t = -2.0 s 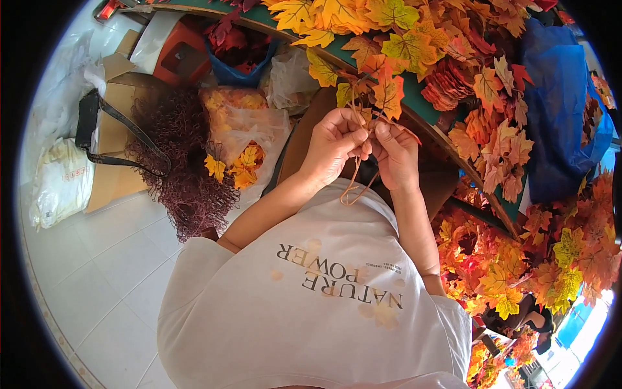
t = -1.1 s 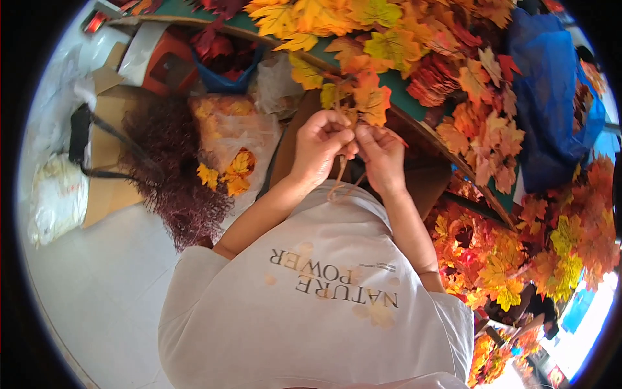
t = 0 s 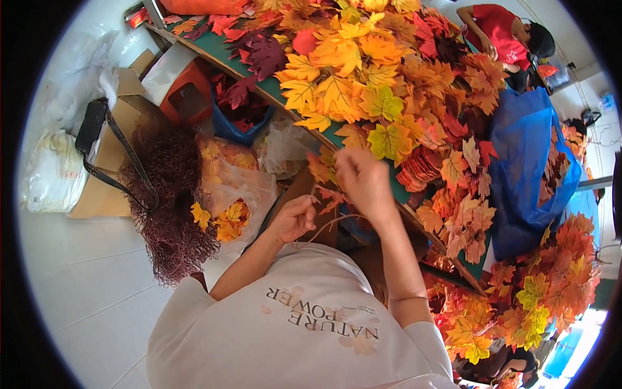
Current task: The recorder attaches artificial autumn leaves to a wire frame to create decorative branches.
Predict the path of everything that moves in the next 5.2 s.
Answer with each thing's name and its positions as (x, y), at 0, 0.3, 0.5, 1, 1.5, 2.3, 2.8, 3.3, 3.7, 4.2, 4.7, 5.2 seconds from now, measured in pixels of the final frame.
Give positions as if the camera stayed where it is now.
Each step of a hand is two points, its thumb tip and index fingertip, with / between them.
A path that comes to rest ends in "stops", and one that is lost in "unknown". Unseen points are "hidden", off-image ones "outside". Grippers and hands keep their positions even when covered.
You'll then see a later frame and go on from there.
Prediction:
wire branch with autumn leaves: (328, 190) (347, 198) (341, 195) (347, 196) (349, 190) (357, 190) stops
yellow maple leaf sprig: (358, 41) (345, 39) (348, 39) (392, 57) (398, 194) (396, 203) stops
left hand: (305, 198)/(312, 199) (325, 201)/(329, 201) (321, 200)/(323, 203) (330, 191)/(335, 193) (353, 211)/(363, 198) (369, 215)/(372, 199) (370, 213)/(372, 197) (371, 213)/(373, 197) (370, 212)/(373, 197) (368, 215)/(376, 199) stops
right hand: (344, 161)/(343, 156) (339, 71)/(336, 63) (343, 76)/(339, 69) (427, 67)/(425, 59) (390, 206)/(390, 199) (381, 212)/(383, 206) (382, 212)/(384, 206) (383, 212)/(384, 206) (380, 211)/(382, 206) (381, 214)/(382, 209) stops

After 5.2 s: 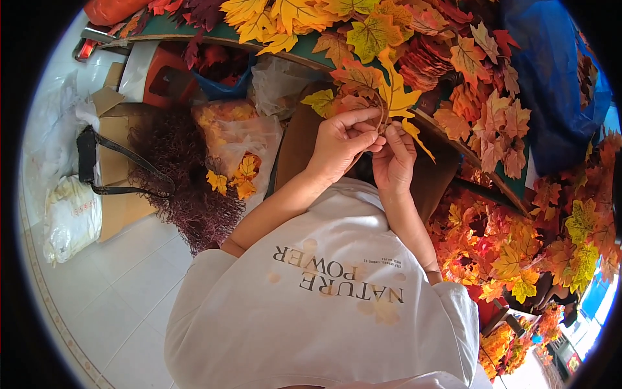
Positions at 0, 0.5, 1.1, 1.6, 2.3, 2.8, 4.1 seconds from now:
wire branch with autumn leaves: (354, 103) (354, 109) (359, 110) (355, 117) (353, 125) (331, 112) (347, 95)
yellow maple leaf sprig: (401, 107) (405, 114) (413, 125) (368, 133) (352, 134) (319, 117) (324, 69)
orange-brown maple leaf sprig: hidden hidden hidden hidden hidden (513, 64) (402, 113)
left hand: (375, 132)/(378, 112) (376, 138)/(379, 117) (378, 140)/(379, 118) (350, 138)/(350, 130) (349, 143)/(351, 132) (321, 124)/(324, 117) (354, 119)/(356, 93)
right hand: (393, 127)/(394, 122) (397, 131)/(389, 128) (393, 138)/(392, 133) (361, 141)/(366, 136) (359, 150)/(362, 138) (510, 69)/(515, 54) (390, 121)/(387, 116)

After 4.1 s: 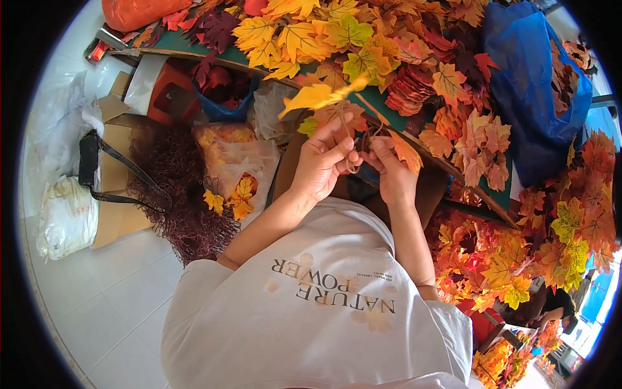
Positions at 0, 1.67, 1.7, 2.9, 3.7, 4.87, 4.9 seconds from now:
wire branch with autumn leaves: (342, 119) (340, 123) (340, 124) (311, 115) (298, 119) (337, 124) (336, 125)
yellow maple leaf sprig: (324, 95) (344, 121) (343, 123) (291, 86) (271, 89) (317, 96) (316, 97)
orange-brown maple leaf sprig: (391, 134) (390, 157) (392, 157) (316, 108) (320, 130) (336, 115) (335, 117)
coral and orange maple leaf sprig: hidden (449, 82) (449, 82) (449, 82) (449, 82) (411, 121) (407, 115)
left hand: (349, 139)/(350, 117) (354, 146)/(353, 133) (352, 146)/(351, 131) (310, 124)/(310, 115) (300, 145)/(309, 148) (383, 141)/(388, 133) (383, 141)/(388, 132)
right hand: (380, 142)/(377, 138) (370, 148)/(369, 139) (370, 148)/(369, 139) (355, 159)/(348, 157) (433, 95)/(431, 86) (403, 136)/(403, 128) (402, 136)/(402, 128)

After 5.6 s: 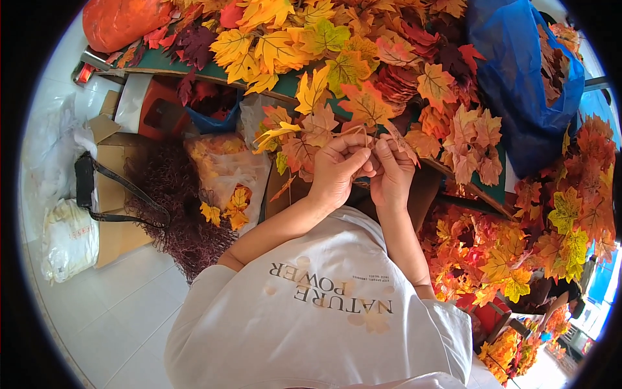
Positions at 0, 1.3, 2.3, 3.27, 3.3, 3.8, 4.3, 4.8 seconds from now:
wire branch with autumn leaves: (316, 136) (279, 139) (291, 130) (319, 129) (319, 129) (319, 130) (318, 132) (302, 134)
yellow maple leaf sprig: (294, 112) (247, 89) (252, 117) (277, 118) (277, 118) (277, 119) (279, 120) (271, 114)
coral and orange maple leaf sprig: (384, 119) (280, 146) (280, 136) (315, 135) (315, 135) (328, 140) (320, 140) (253, 141)
red and purple leaf sprig: hidden hidden (477, 19) (370, 126) (370, 126) (366, 130) (360, 140) (294, 109)
left hand: (365, 149)/(369, 139) (295, 164)/(299, 154) (315, 145)/(334, 136) (346, 159)/(347, 152) (347, 159)/(348, 151) (348, 157)/(345, 141) (340, 157)/(339, 148) (289, 136)/(295, 130)
right hand: (383, 143)/(383, 137) (334, 187)/(328, 173) (496, 38)/(501, 38) (366, 146)/(365, 134) (365, 147)/(365, 134) (362, 148)/(362, 142) (348, 155)/(350, 149) (313, 182)/(314, 166)

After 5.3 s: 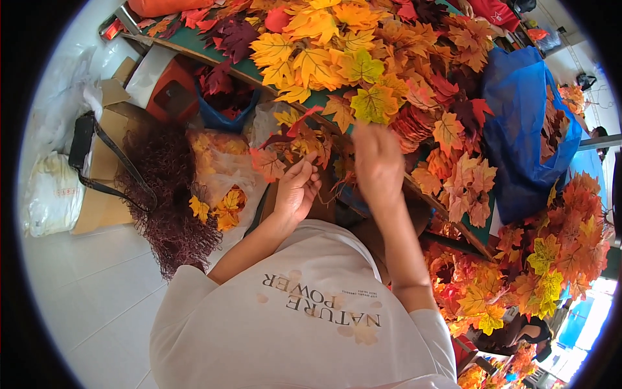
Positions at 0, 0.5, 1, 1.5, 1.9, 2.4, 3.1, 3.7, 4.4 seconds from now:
wire branch with autumn leaves: (301, 148) (307, 149) (315, 150) (319, 146) (321, 147) (323, 146) (322, 154) (330, 174) (335, 180)
yellow maple leaf sprig: (289, 119) (287, 122) (297, 123) hidden hidden hidden hidden hidden (312, 141)
coral and orange maple leaf sprig: (266, 162) (271, 161) (279, 165) (282, 156) (286, 158) (289, 155) (288, 160) (296, 178) (285, 199)
red and purple leaf sprig: (292, 126) (302, 124) (311, 130) (320, 123) (333, 129) (335, 129) (336, 136) (349, 159) (331, 166)
yellow-green maple leaf sprig: (367, 87) (377, 73) (440, 60) (384, 123) (378, 150) (378, 154) (381, 162) (394, 193) (380, 205)
left hand: (308, 163)/(313, 155) (314, 162)/(321, 153) (326, 165)/(331, 155) (338, 165)/(340, 151) (344, 171)/(346, 155) (347, 174)/(350, 158) (348, 186)/(353, 166) (357, 210)/(363, 191) (350, 212)/(353, 204)
right hand: (358, 137)/(362, 126) (401, 75)/(401, 70) (436, 79)/(435, 79) (377, 140)/(380, 133) (359, 165)/(359, 160) (361, 168)/(360, 160) (361, 178)/(357, 173) (369, 204)/(362, 204) (355, 214)/(353, 213)

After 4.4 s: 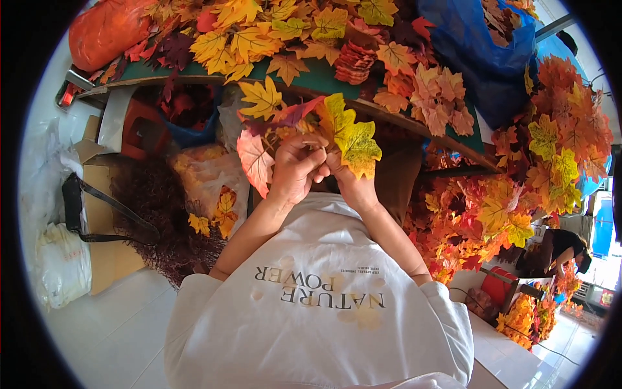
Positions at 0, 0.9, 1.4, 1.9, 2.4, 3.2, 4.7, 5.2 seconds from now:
wire branch with autumn leaves: (296, 128) (293, 120) (292, 122) (289, 113) (284, 105) (284, 112) (288, 109) (295, 111)
coral and orange maple leaf sprig: (255, 160) (265, 149) (268, 149) (263, 138) (257, 134) (263, 136) (264, 132) (267, 129)
red and purple leaf sprig: (287, 115) (280, 114) (282, 112) (276, 105) (278, 100) (270, 105) (272, 101) (279, 101)
yellow-green maple leaf sprig: (350, 136) (308, 99) (310, 100) (314, 93) (311, 84) (306, 68) (312, 71) (322, 70)
orange and salmon leaf sprig: (397, 58) (395, 52) (418, 10) (372, 89) (341, 94) (319, 101) (317, 111) (319, 112)
left hand: (321, 151)/(321, 143) (312, 138)/(321, 131) (320, 137)/(330, 128) (303, 119)/(314, 112) (303, 124)/(307, 109) (307, 125)/(301, 100) (305, 131)/(301, 105) (302, 135)/(306, 110)
right hand: (329, 155)/(328, 156) (389, 30)/(393, 25) (432, 11)/(433, 11) (367, 101)/(363, 100) (339, 105)/(339, 99) (319, 115)/(321, 108) (311, 125)/(309, 130) (310, 129)/(307, 132)

